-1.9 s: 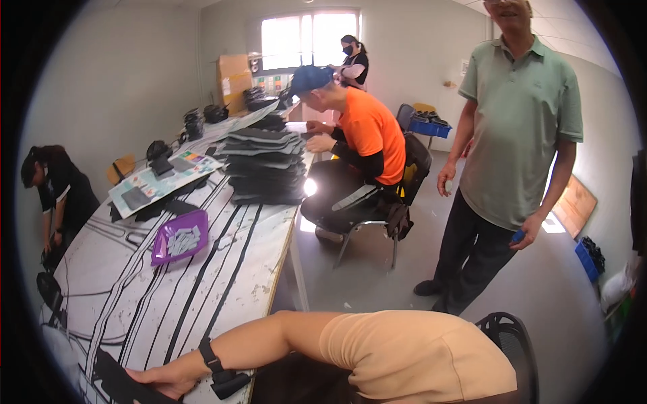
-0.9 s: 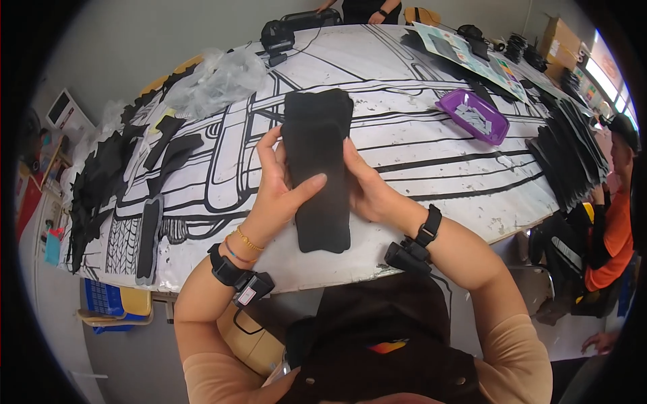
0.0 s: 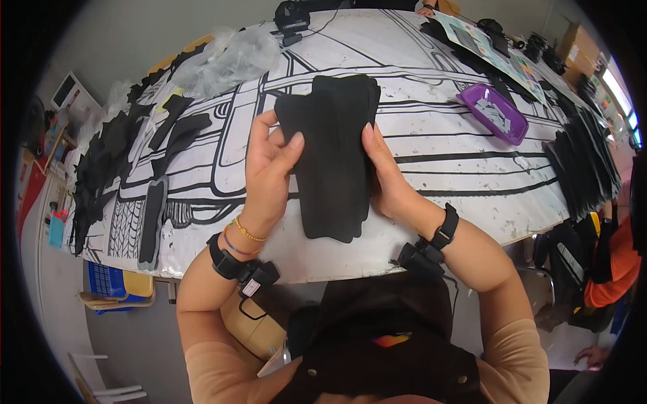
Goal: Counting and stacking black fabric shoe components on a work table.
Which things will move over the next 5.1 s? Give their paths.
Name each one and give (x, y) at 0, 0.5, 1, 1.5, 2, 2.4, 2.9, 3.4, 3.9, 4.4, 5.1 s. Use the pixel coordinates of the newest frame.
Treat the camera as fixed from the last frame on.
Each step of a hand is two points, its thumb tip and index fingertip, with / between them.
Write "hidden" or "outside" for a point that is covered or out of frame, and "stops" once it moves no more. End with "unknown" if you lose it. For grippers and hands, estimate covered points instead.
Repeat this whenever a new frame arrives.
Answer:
thick stack of black fabric pieces: (334, 157) (337, 150) (334, 167) (355, 144) (384, 118) (370, 120) (367, 124) (362, 129) (339, 148) (339, 153) (353, 134)
pair of black fabric pieces: (182, 137) (182, 137) (187, 129) (250, 78) (325, 140) (319, 155) (314, 156) (250, 149) (325, 162) (331, 160) hidden
left hand: (301, 137)/(293, 111) (313, 134)/(302, 110) (178, 148)/(171, 124) (225, 98)/(229, 89) (309, 144)/(298, 119) (312, 159)/(333, 146) (308, 157)/(329, 142) (260, 129)/(278, 102) (326, 198)/(339, 119) (324, 200)/(341, 121) (329, 160)/(311, 119)
right hand: (368, 121)/(342, 114) (332, 164)/(349, 119) (340, 157)/(336, 135) (362, 136)/(350, 118) (367, 128)/(375, 102) (365, 133)/(368, 106) (371, 116)/(368, 100) (365, 121)/(373, 106) (352, 141)/(350, 116) (357, 140)/(349, 118) (356, 128)/(363, 111)

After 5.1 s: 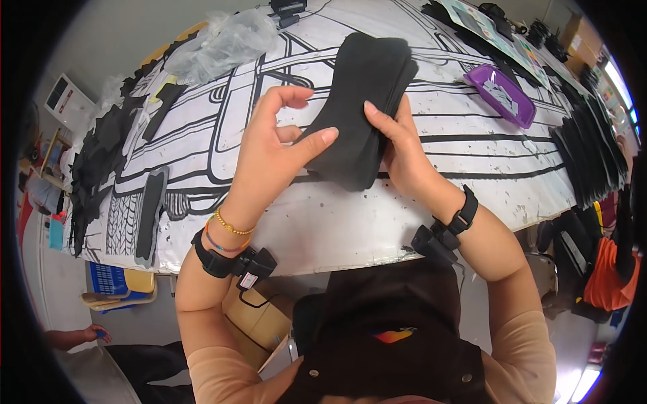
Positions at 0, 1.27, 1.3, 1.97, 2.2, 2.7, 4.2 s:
thick stack of black fabric pieces: (362, 111) (343, 158) (338, 153) (327, 160) (326, 159) (325, 152) (342, 172)
pair of black fabric pieces: (163, 109) (163, 109) (163, 109) (165, 109) (163, 107) (174, 15) (312, 161)
left hand: (337, 139)/(317, 95) (328, 119)/(314, 87) (312, 98)/(302, 79) (190, 89)/(185, 95) (187, 91)/(180, 99) (156, 32)/(144, 29) (297, 137)/(275, 128)
right hand: (366, 105)/(370, 88) (345, 144)/(340, 129) (343, 145)/(340, 128) (333, 161)/(343, 134) (328, 162)/(337, 137) (331, 143)/(334, 131) (342, 155)/(335, 141)

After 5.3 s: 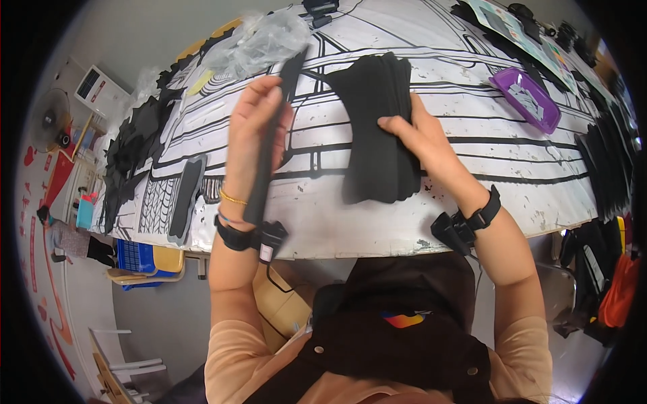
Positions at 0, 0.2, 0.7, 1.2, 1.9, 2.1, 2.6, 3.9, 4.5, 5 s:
thick stack of black fabric pieces: (379, 129) (355, 145) (355, 155) (346, 140) (311, 80) (335, 90) (374, 111) (369, 122) (373, 121) (368, 120)
pair of black fabric pieces: (273, 136) (345, 155) hidden hidden hidden hidden hidden hidden hidden hidden
left hand: (272, 97)/(278, 80) (327, 113)/(318, 88) (332, 134)/(308, 96) (343, 136)/(354, 113) (372, 93)/(388, 82) (385, 84)/(396, 78) (338, 135)/(313, 85) (349, 142)/(319, 93) (342, 144)/(339, 87) (339, 143)/(337, 96)
right hand: (387, 115)/(391, 107) (373, 131)/(384, 116) (359, 145)/(363, 117) (372, 148)/(343, 111) (311, 196)/(326, 108) (317, 191)/(332, 109) (423, 132)/(396, 86) (408, 144)/(386, 91) (416, 140)/(398, 89) (405, 141)/(400, 91)

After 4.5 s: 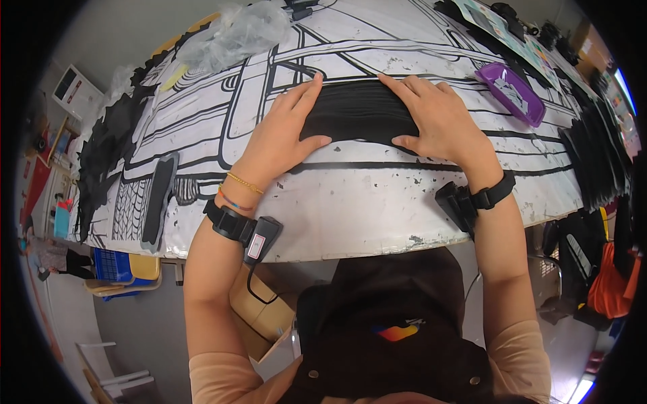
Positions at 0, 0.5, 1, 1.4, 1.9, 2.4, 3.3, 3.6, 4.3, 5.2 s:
thick stack of black fabric pieces: (359, 113) (353, 112) (352, 114) (353, 114) (355, 106) (356, 110) (337, 93) (346, 89) (353, 94) (419, 75)
left hand: (326, 137)/(324, 77) (322, 137)/(321, 87) (327, 142)/(317, 85) (328, 138)/(308, 77) (319, 130)/(314, 86) (316, 133)/(335, 98) (327, 132)/(289, 57) (363, 143)/(327, 68) (369, 136)/(327, 71) (365, 133)/(349, 98)
right hand: (403, 133)/(387, 80) (392, 134)/(387, 83) (387, 130)/(385, 80) (386, 137)/(384, 81) (401, 124)/(395, 62) (392, 129)/(362, 74) (371, 144)/(384, 83) (371, 138)/(379, 97) (366, 139)/(363, 115) (403, 106)/(387, 88)

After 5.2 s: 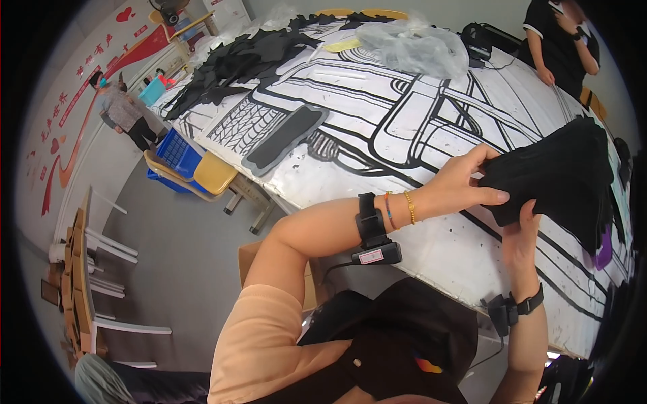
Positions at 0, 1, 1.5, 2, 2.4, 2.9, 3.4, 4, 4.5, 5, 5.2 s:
thick stack of black fabric pieces: (554, 182) (465, 108) (284, 43) (337, 6) (378, 73) (433, 88) (445, 97) (466, 102) stops
left hand: (502, 202)/(502, 168) (423, 87)/(422, 95) (260, 40)/(226, 54) (303, 23)/(313, 23) (348, 69)/(347, 73) (399, 78)/(400, 87) (411, 74)/(403, 82) (446, 79)/(438, 54) (430, 86)/(428, 68) (424, 87)/(427, 65) (428, 92)/(431, 68)
right hand: (533, 198)/(524, 175) (467, 206)/(468, 191) (462, 209)/(462, 201) (464, 210)/(462, 203) (464, 210)/(459, 205) (466, 209)/(460, 203) (465, 217)/(463, 210) (458, 210)/(456, 206) (453, 210)/(448, 206) (441, 216)/(437, 210) (442, 217)/(439, 211)

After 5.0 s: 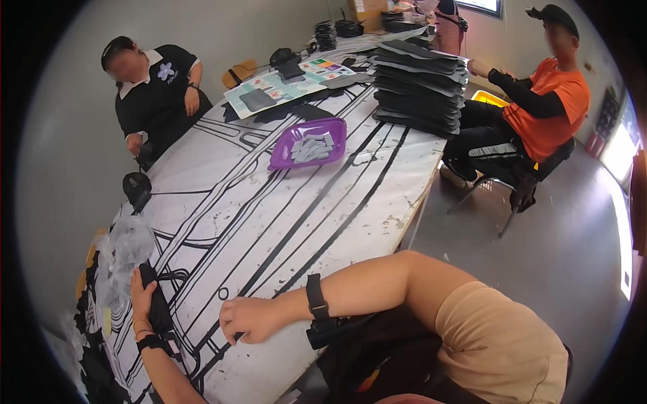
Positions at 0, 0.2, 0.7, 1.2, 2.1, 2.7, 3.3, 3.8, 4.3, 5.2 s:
left hand: (152, 284)/(137, 267) (156, 284)/(140, 265) (155, 284)/(139, 265) (155, 280)/(140, 264) (160, 293)/(138, 264) (154, 272)/(130, 263) (195, 185)/(183, 178) (238, 115)/(238, 121) (245, 111)/(247, 111) (219, 131)/(220, 126)
right hand: (246, 342)/(240, 345) (248, 341)/(241, 343) (251, 341)/(241, 343) (250, 342)/(239, 343) (252, 339)/(241, 342) (244, 335)/(230, 333) (278, 217)/(271, 224) (278, 236)/(269, 240) (279, 235)/(270, 242) (276, 232)/(264, 237)

